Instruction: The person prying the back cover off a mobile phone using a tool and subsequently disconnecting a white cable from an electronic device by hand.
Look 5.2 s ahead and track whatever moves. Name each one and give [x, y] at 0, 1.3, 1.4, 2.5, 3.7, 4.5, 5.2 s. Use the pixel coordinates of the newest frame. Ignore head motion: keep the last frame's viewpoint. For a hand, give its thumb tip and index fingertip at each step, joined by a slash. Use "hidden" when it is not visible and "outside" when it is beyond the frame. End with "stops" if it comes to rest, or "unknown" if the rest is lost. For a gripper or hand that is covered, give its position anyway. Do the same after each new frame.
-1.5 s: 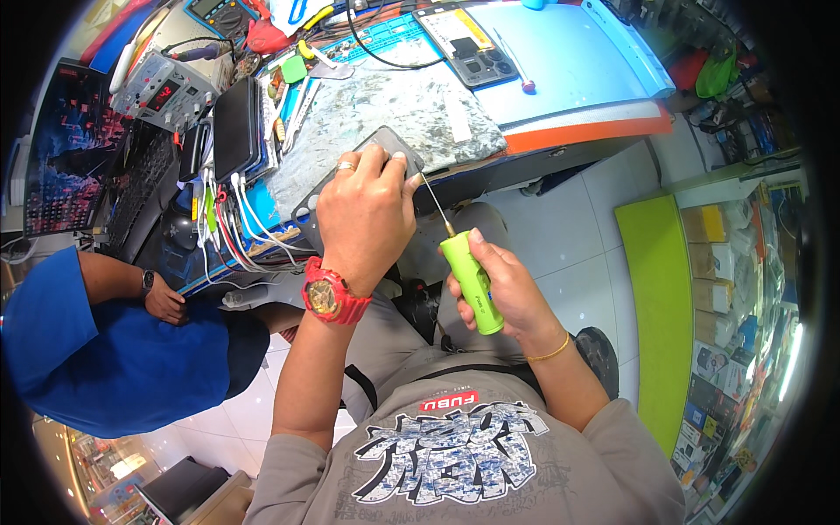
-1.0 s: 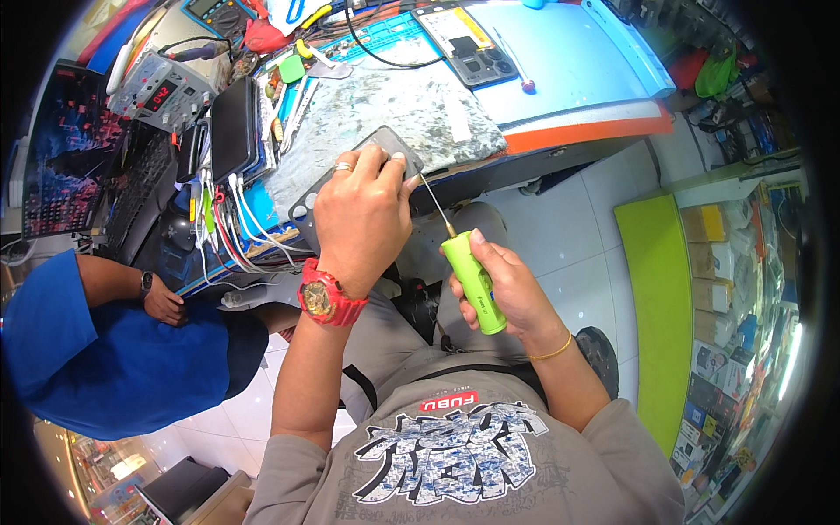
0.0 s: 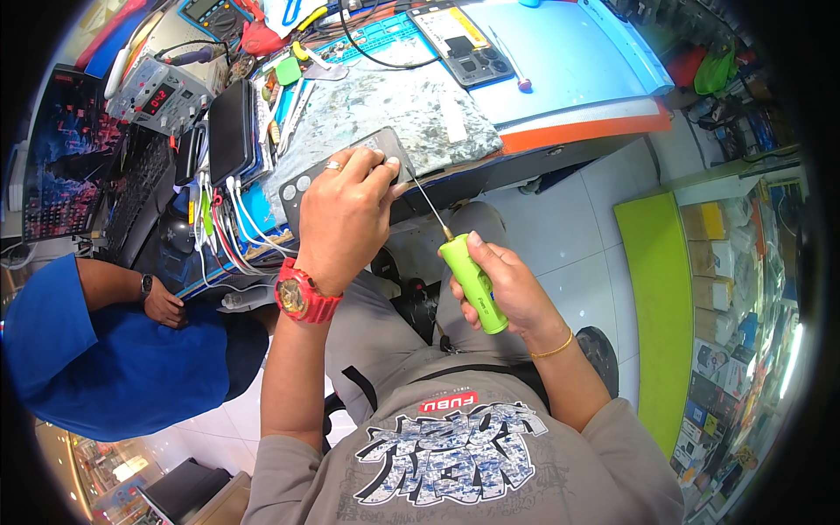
green rotary tool with metal rod: [470, 278] [468, 279] [468, 279] [474, 264] [477, 258] [481, 257] [486, 265]
left hand: [394, 187]/[395, 166] [378, 192]/[390, 171] [378, 192]/[390, 171] [393, 209]/[388, 164] stops
right hand: [475, 230]/[443, 259] [466, 237]/[453, 272] [466, 237]/[453, 273] [455, 268]/[470, 242] [460, 259]/[472, 238] [462, 261]/[477, 238] [465, 245]/[465, 254]

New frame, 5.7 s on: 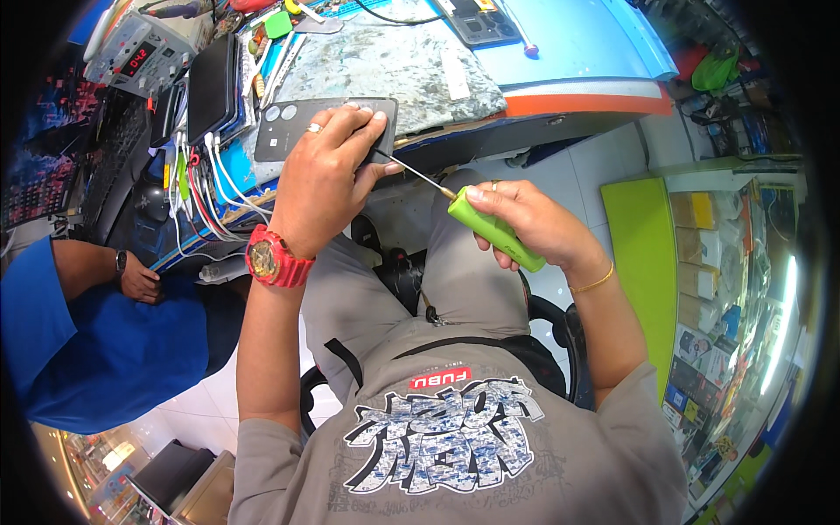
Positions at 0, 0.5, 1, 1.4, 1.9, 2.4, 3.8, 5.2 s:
green rotary tool with metal rod: [490, 226] [492, 224] [472, 251] [437, 263] [431, 252] [433, 251] [411, 323] [442, 315]
left hand: [384, 168]/[382, 118] [386, 166]/[383, 118] [395, 165]/[379, 128] [392, 151]/[385, 143] [395, 142]/[384, 140] [396, 144]/[383, 145] [316, 164]/[348, 183] [313, 138]/[337, 138]
right hand: [468, 186]/[467, 220] [471, 185]/[469, 219] [467, 211]/[450, 230] [446, 213]/[420, 242] [437, 212]/[415, 222] [440, 212]/[420, 229] [453, 293]/[384, 297] [452, 297]/[419, 303]

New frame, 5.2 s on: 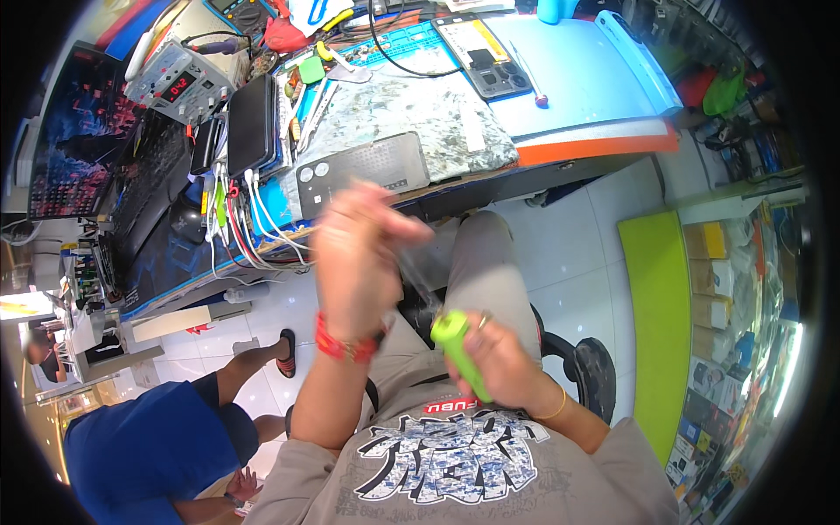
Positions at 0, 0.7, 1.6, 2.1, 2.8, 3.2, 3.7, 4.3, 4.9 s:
green rotary tool with metal rod: [457, 348] [458, 297] [445, 293] [446, 295] [446, 291] stops
left hand: [349, 185]/[369, 186] [421, 198]/[419, 191] [420, 185]/[416, 179] stops
right hand: [466, 332]/[437, 336] [468, 253]/[445, 280] [456, 258]/[434, 270] [455, 261]/[433, 267] [454, 259]/[432, 261] [456, 255]/[435, 257] [455, 254]/[433, 253] stops

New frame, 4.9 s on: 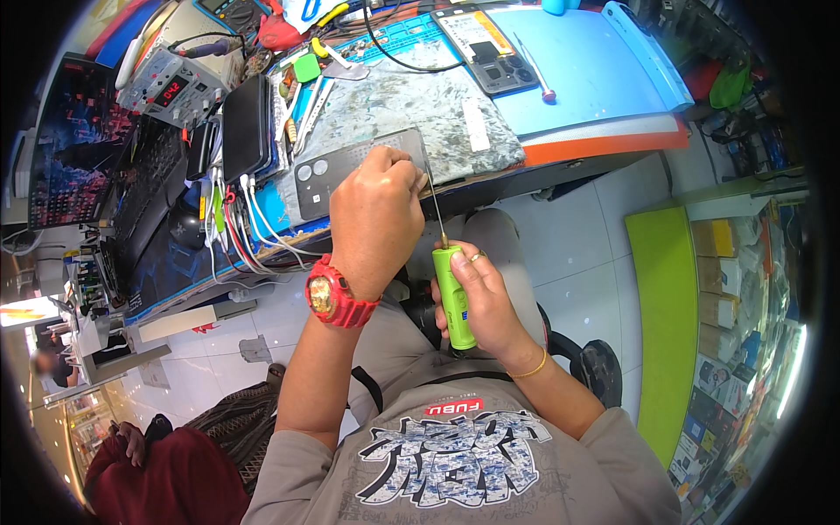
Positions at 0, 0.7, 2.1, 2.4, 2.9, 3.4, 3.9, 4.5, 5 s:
green rotary tool with metal rod: [451, 290] [452, 291] [455, 288] [487, 258] [506, 255] [509, 252] [511, 255] [519, 258] [367, 390]
left hand: [417, 180]/[413, 177] [416, 180]/[412, 179] [417, 182]/[412, 181] [424, 191]/[416, 178] [427, 194]/[415, 180] [425, 193]/[414, 181] [425, 194]/[415, 181] [436, 180]/[425, 159] [264, 307]/[286, 305]
right hand: [455, 253]/[433, 251] [453, 254]/[433, 249] [451, 259]/[441, 250] [472, 255]/[478, 233] [488, 258]/[495, 229] [495, 255]/[499, 227] [495, 257]/[500, 229] [507, 242]/[505, 219] [379, 387]/[373, 341]

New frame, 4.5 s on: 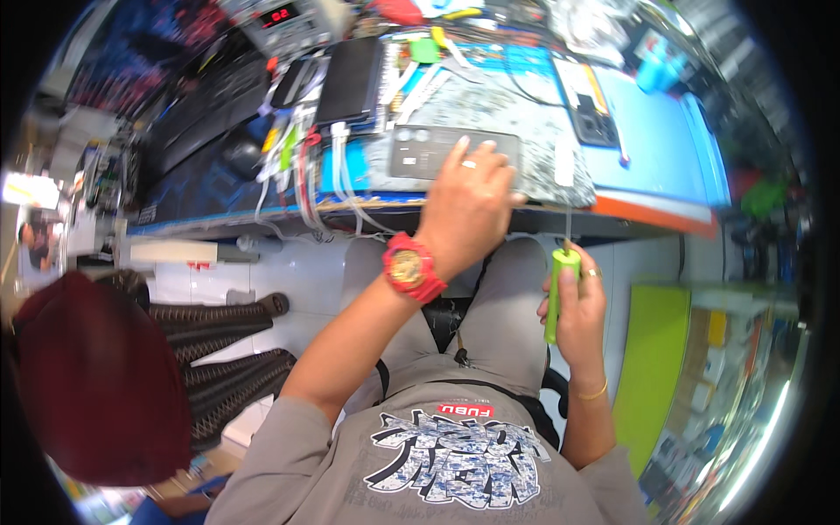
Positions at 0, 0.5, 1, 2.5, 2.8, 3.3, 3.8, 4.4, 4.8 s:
green rotary tool with metal rod: [559, 285] [408, 367] [405, 320] [300, 296] [301, 295] [313, 294] [329, 275] [240, 283] [212, 273]
white charging cable: hidden hidden hidden hidden hidden [354, 226] [357, 245] [296, 266] [321, 275]
left hand: [512, 195]/[509, 173] [336, 256]/[360, 261] [350, 312]/[361, 299] [311, 279]/[302, 278] [313, 279]/[305, 280] [332, 283]/[322, 283] [354, 273]/[342, 259] [231, 254]/[231, 248] [202, 243]/[202, 240]
right hand: [556, 268]/[554, 248] [413, 367]/[413, 323] [391, 330]/[404, 279] [363, 198]/[376, 184] [352, 283]/[358, 277] [348, 232]/[361, 237] [350, 260]/[364, 262] [349, 338]/[350, 328] [536, 335]/[540, 330]

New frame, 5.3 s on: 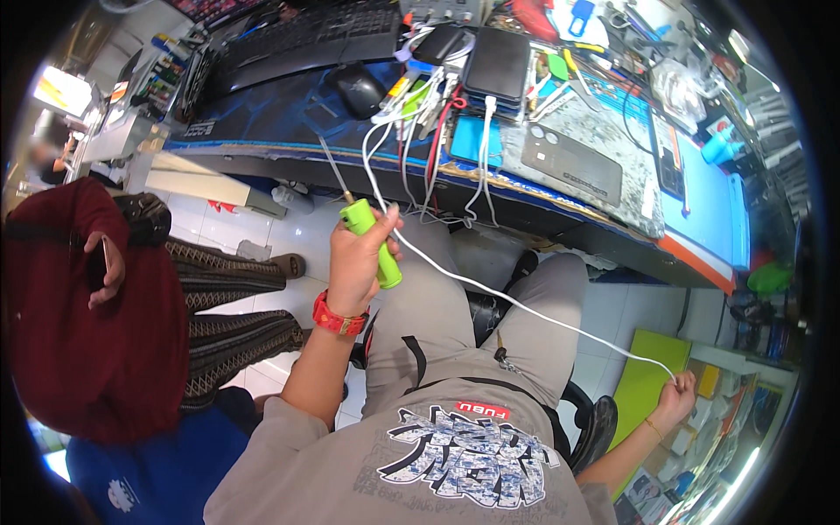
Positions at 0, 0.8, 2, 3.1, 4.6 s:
green rotary tool with metal rod: [369, 239] [392, 248] [478, 34] [520, 26] [535, 34]
dark phone back cover: [572, 164] [572, 164] [572, 164] [572, 164] [719, 204]
white charging cable: [466, 280] [473, 252] [428, 245] [424, 184] [424, 184]
left hand: [390, 207]/[381, 216] [345, 220]/[385, 217] [470, 49]/[459, 30] [513, 30]/[516, 21] [515, 277]/[524, 245]
right hand: [695, 373]/[695, 366] [449, 310]/[446, 294] [487, 321]/[502, 290] [513, 318]/[523, 294] [705, 210]/[725, 212]

